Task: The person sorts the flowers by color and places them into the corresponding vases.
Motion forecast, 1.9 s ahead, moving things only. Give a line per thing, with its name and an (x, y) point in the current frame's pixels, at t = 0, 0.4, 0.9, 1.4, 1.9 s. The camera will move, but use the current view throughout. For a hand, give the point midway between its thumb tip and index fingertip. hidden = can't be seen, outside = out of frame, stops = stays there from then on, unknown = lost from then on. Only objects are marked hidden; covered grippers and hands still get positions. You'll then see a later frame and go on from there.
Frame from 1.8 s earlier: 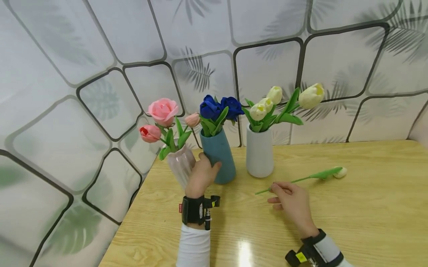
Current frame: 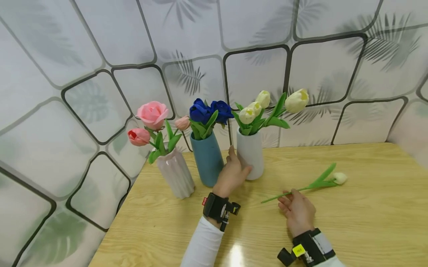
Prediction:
white tulip with green stem and leaves: (308, 188) (310, 186) (330, 175) (321, 181) (299, 154)
right hand: (291, 188) (293, 184) (301, 166) (289, 158) (269, 137)

